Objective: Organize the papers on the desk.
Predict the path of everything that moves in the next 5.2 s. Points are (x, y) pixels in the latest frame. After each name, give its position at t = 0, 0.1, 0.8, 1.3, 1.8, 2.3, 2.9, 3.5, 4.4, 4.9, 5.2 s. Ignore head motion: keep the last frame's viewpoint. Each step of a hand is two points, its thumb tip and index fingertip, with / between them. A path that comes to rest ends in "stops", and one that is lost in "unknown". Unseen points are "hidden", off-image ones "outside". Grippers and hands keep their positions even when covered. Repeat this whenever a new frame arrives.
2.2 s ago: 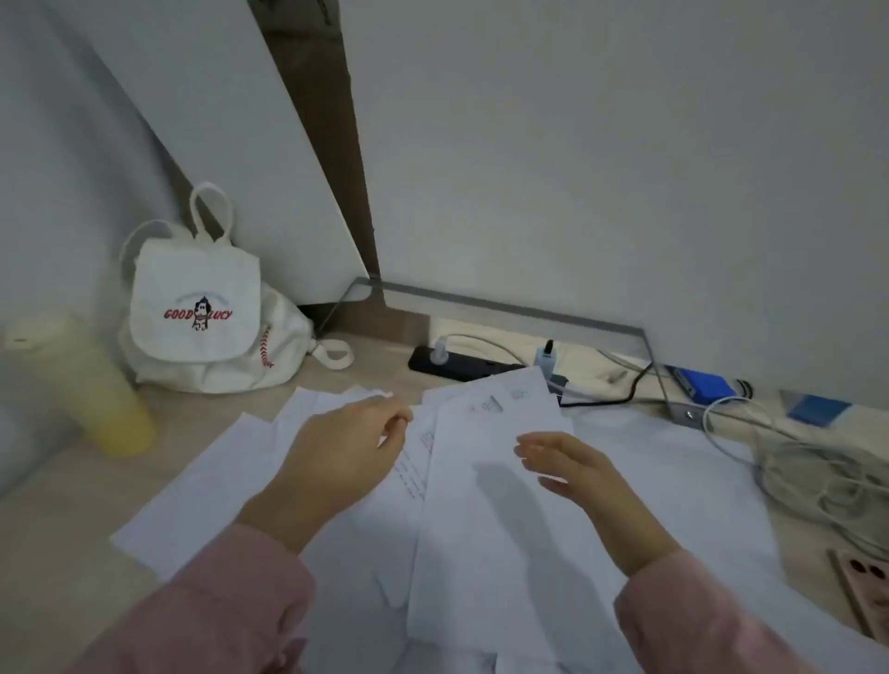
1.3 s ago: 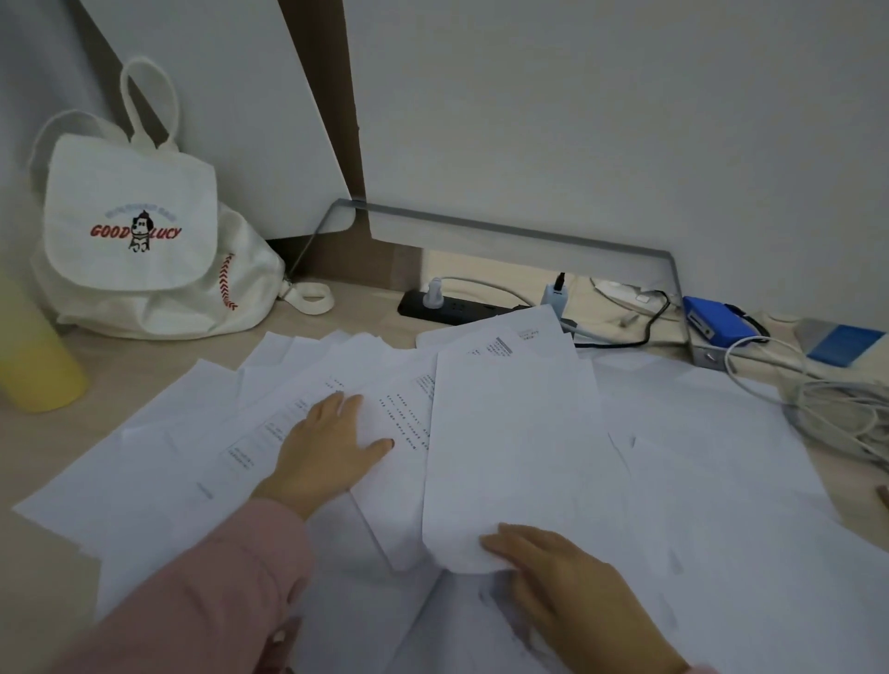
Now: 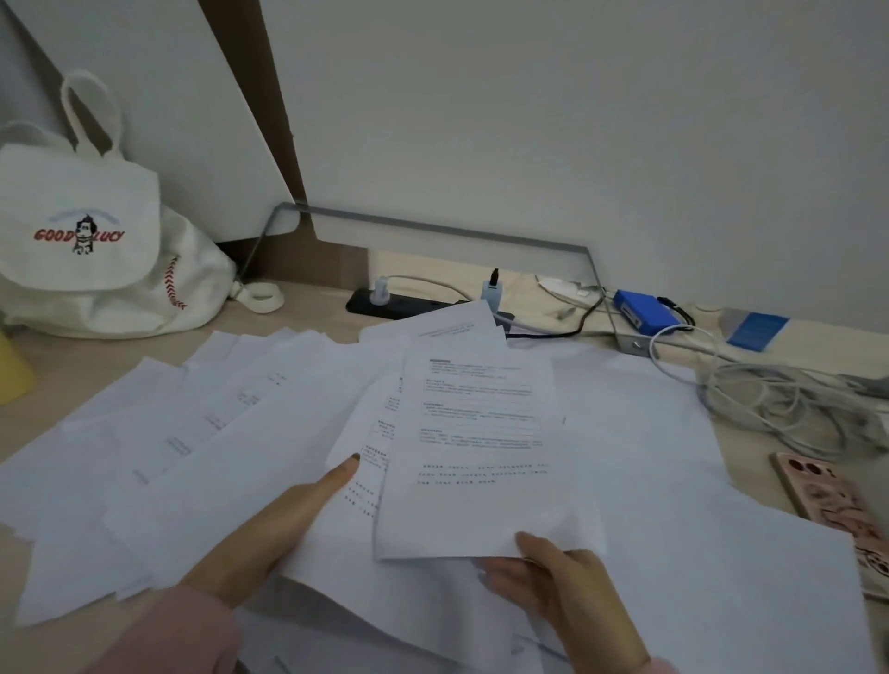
stack of printed papers: (375, 556) (378, 571) (386, 515) (352, 553) (336, 588) (331, 644) (314, 640) (345, 549) (280, 533) (279, 535) (241, 548)
sheet with boxed paragraphs: (479, 452) (468, 461) (403, 495) (367, 530) (317, 549) (314, 572) (311, 601) hidden hidden hidden hidden
densely printed sheet: (729, 577) (729, 577) (741, 610) (578, 483) (464, 430) (352, 516) (391, 510) (329, 537) (255, 531) (256, 531) (209, 539)
sheet with table and large heading: hidden hidden hidden hidden hidden hidden (442, 362) (445, 391) (448, 428) (484, 281) (416, 418)
left hand: (364, 454)/(373, 487) (375, 472)/(380, 486) (321, 547)/(325, 471) (280, 594)/(296, 524) (271, 545)/(280, 509) (255, 567)/(265, 523) (283, 533)/(286, 529) (265, 558)/(270, 505) (192, 533)/(182, 507) (189, 536)/(159, 487) (186, 537)/(191, 494)
right hand: (509, 545)/(491, 552) (499, 561)/(482, 563) (673, 612)/(644, 557) (612, 434)/(586, 416) (555, 455)/(541, 430) (516, 479)/(500, 479) (483, 582)/(470, 582) (519, 514)/(519, 487) (521, 460)/(520, 453) (592, 353)/(566, 348) (520, 444)/(505, 466)

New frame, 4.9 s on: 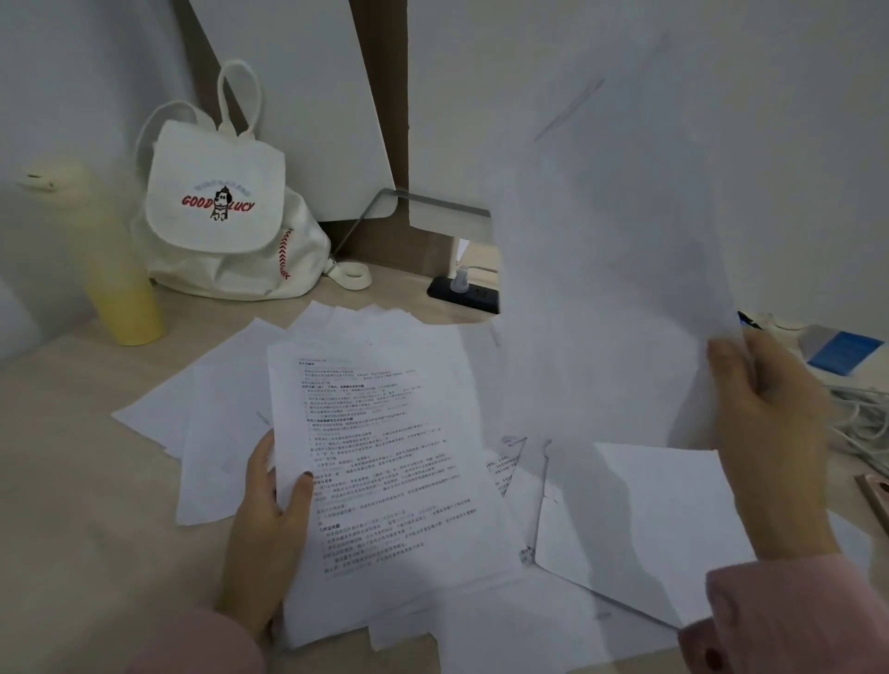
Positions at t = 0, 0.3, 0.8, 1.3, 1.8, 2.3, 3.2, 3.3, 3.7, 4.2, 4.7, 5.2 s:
stack of printed papers: (389, 479) (361, 485) (380, 489) (355, 555) (386, 508) (379, 490) (387, 541) (352, 454) (352, 448) (414, 483) stops
densely printed sheet: (389, 466) (360, 464) (379, 475) (355, 542) (379, 495) (379, 476) (348, 425) (345, 419) (349, 413) hidden hidden hidden
sheet with table and large heading: (611, 264) (519, 390) (556, 352) (407, 436) (453, 408) (502, 393) (442, 456) (457, 492) (470, 500) (427, 476) (408, 472) (407, 474)
printed text sheet: hidden (386, 331) (471, 423) (471, 423) (471, 423) hidden hidden hidden hidden hidden hidden hidden
densely printed sheet: hidden hidden hidden (642, 444) (642, 444) (642, 444) (642, 444) (642, 444) (642, 444) (642, 444) (650, 439) (661, 438)
left hand: (312, 470)/(287, 424) (310, 470)/(316, 433) (309, 472)/(331, 468) (315, 454)/(331, 468) (309, 455)/(324, 466) (309, 468)/(326, 467) (271, 437)/(310, 430) (277, 446)/(309, 432) (330, 472)/(326, 445) (322, 464)/(312, 420) (320, 474)/(300, 422) (319, 475)/(301, 425)
right hand: (720, 337)/(691, 331) (615, 425)/(599, 444) (603, 372)/(592, 332) (391, 582)/(368, 532) (543, 474)/(531, 469) (491, 471)/(484, 442) (572, 453)/(529, 446) (583, 454)/(554, 445) (603, 429)/(571, 427) (516, 411)/(497, 400) (523, 432)/(552, 403) (568, 412)/(569, 417)

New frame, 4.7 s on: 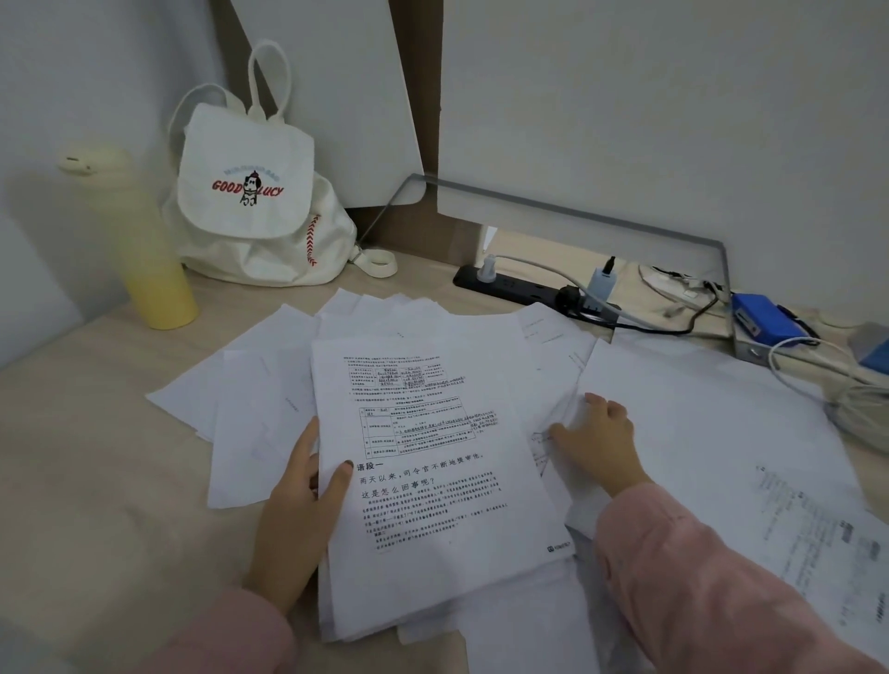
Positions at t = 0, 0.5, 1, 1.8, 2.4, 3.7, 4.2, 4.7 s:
stack of printed papers: (438, 472) (437, 474) (435, 475) (381, 478) (435, 486) (440, 481) (411, 445) (414, 248)
sheet with table and large heading: (438, 466) (437, 467) (435, 468) (380, 464) hidden hidden hidden hidden
densely printed sheet: (708, 445) (720, 444) (634, 475) (549, 435) (430, 490) hidden hidden hidden
math worksheet: (813, 542) (813, 542) (813, 542) (813, 542) (813, 542) (459, 459) (408, 457) (420, 253)
left hand: (349, 464)/(329, 411) (348, 465)/(330, 413) (349, 464)/(332, 414) (348, 462)/(327, 412) (344, 457)/(329, 412) (340, 455)/(351, 438) (330, 429)/(340, 405) (313, 338)/(308, 289)
right hand: (553, 428)/(583, 399) (601, 409)/(602, 414) (551, 406)/(565, 427) (624, 347)/(602, 349) (521, 427)/(512, 409) (540, 484)/(518, 494) (531, 477)/(520, 435) (545, 334)/(537, 304)

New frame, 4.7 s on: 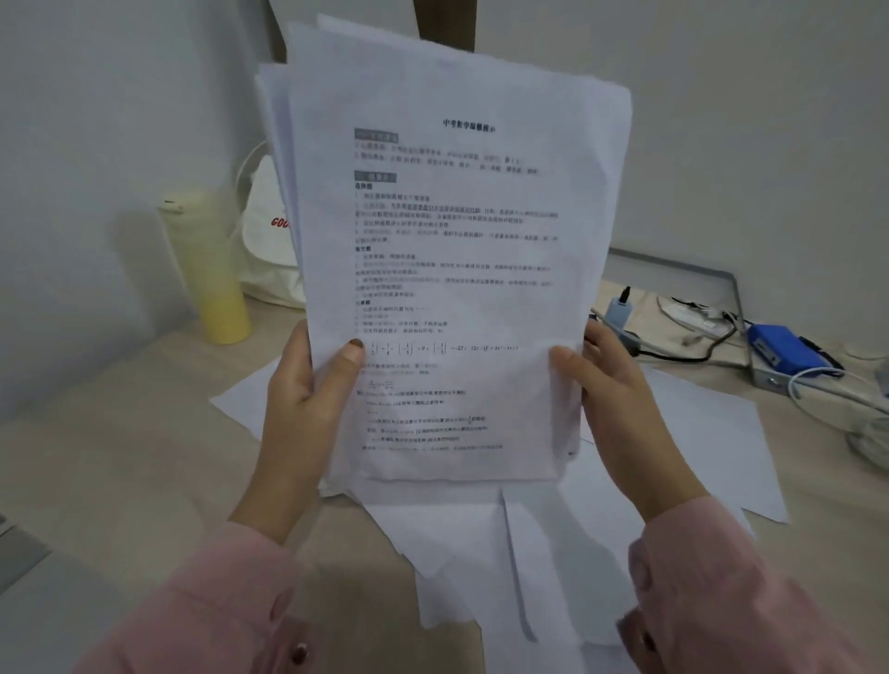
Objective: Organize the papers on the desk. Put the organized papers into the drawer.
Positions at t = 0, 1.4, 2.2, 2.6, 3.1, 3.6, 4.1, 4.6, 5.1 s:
stack of printed papers: (444, 271) (637, 492) (842, 638) stops
math worksheet: (451, 271) (641, 494) (842, 638) stops
sheet with boxed paragraphs: hidden (397, 423) (397, 423) (397, 423) (425, 437) (436, 333) (429, 438) (392, 412) (382, 399)
sheet with boxed paragraphs: hidden hidden (609, 515) (609, 515) (609, 515) (609, 515) (609, 515) (606, 512) (577, 432)
left hand: (362, 341)/(362, 301) (561, 444)/(564, 420) (735, 590)/(735, 565) (494, 446)/(484, 413) (393, 419)/(377, 411) (349, 308)/(346, 302) (322, 429)/(339, 413) (383, 438)/(340, 396) (468, 490)/(447, 421)
right hand: (555, 346)/(548, 320) (753, 523)/(734, 508) outside (573, 486)/(587, 446) (511, 496)/(514, 433) (506, 477)/(511, 461) (507, 496)/(516, 477) (553, 439)/(552, 450) (657, 390)/(619, 382)

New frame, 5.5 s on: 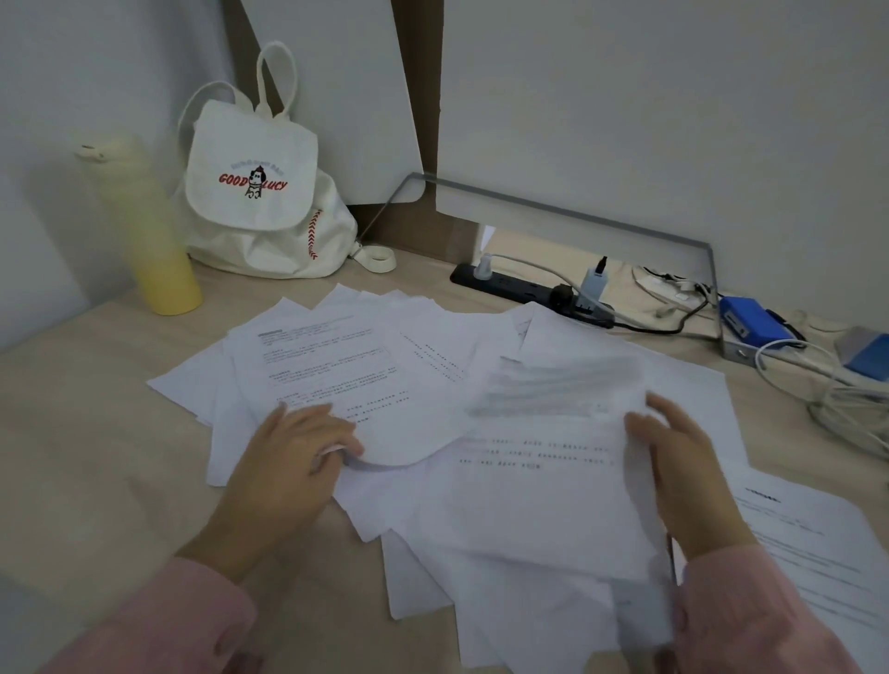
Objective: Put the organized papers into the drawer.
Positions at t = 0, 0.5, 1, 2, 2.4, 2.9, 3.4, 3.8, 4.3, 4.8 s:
sheet with boxed paragraphs: (347, 382) (334, 416) (329, 410) (269, 388) (267, 362) (267, 362) (265, 361) (263, 379) (256, 395) (237, 404)
sheet with boxed paragraphs: (549, 459) (514, 344) (528, 369) (365, 428) (363, 416) (366, 418) (350, 460) (361, 506) (364, 503) (375, 506)
densely printed sheet: (623, 386) (623, 386) (623, 386) (623, 386) (612, 383) (496, 263) (469, 332) (434, 386) (417, 394) (436, 402)
left hand: (336, 446)/(378, 457) (294, 566)/(322, 491) (233, 475)/(245, 417) (288, 440)/(289, 424) (279, 437)/(286, 435) (279, 439)/(290, 429) (276, 438)/(287, 431) (272, 440)/(287, 435) (299, 442)/(293, 419) (287, 433)/(286, 458)
right hand: (626, 418)/(616, 393) (577, 348)/(558, 322) (594, 340)/(584, 310) (517, 417)/(551, 382) (552, 411)/(553, 389) (538, 297)/(522, 274) (562, 347)/(553, 322) (539, 398)/(539, 405) (521, 426)/(517, 429) (564, 441)/(560, 441)

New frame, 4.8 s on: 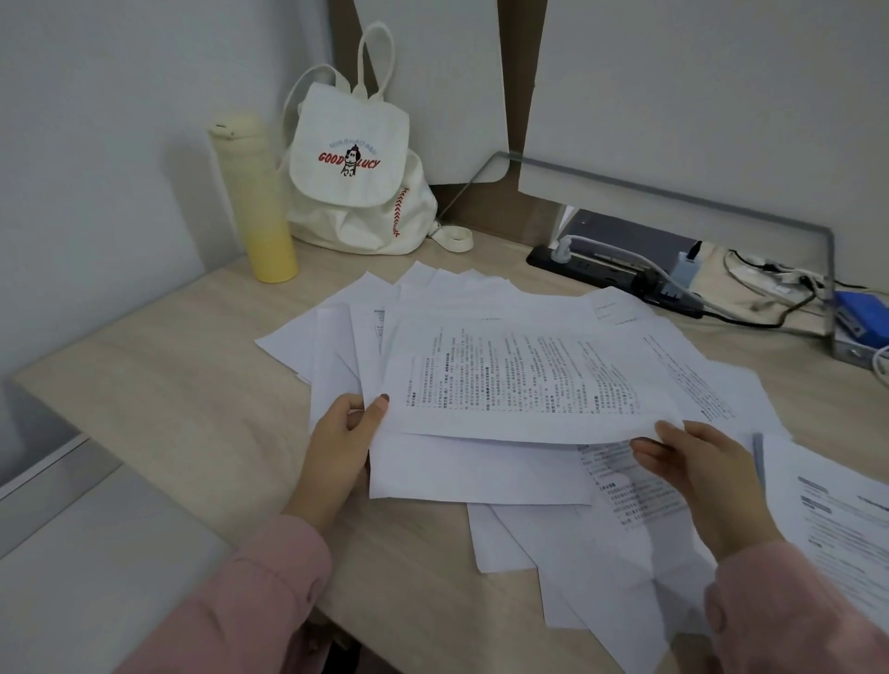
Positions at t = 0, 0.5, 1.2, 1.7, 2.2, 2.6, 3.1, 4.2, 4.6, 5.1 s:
sheet with boxed paragraphs: (340, 361) (336, 372) (393, 540) (392, 536) (357, 487) (441, 503) (419, 511) (434, 531) (482, 501) (366, 524)
sheet with boxed paragraphs: (465, 466) (443, 463) hidden hidden hidden hidden hidden hidden hidden hidden
densely printed sheet: (521, 375) (484, 385) (402, 414) (390, 404) (395, 370) (392, 393) (446, 468) hidden hidden hidden
sheet with boxed paragraphs: hidden hidden (507, 340) (506, 326) (667, 221) (522, 343) (445, 381) (397, 402) (410, 365) (432, 393)
densely printed sheet: hidden hidden hidden hidden hidden hidden hidden (534, 338) (583, 339) (616, 218)
left hand: (385, 391)/(380, 415) (404, 430)/(409, 432) (330, 424)/(343, 402) (318, 413)/(315, 385) (339, 395)/(342, 367) (409, 424)/(408, 399) (373, 407)/(368, 382) (323, 400)/(330, 377) (329, 381)/(336, 356) (360, 398)/(372, 377)
right hand: (657, 424)/(652, 423) (547, 465)/(533, 470) (577, 391)/(568, 382) (513, 370)/(513, 379) (654, 296)/(655, 296) (525, 399)/(519, 393) (556, 414)/(544, 411) (593, 423)/(584, 396) (656, 337)/(657, 347) (689, 272)/(680, 271)

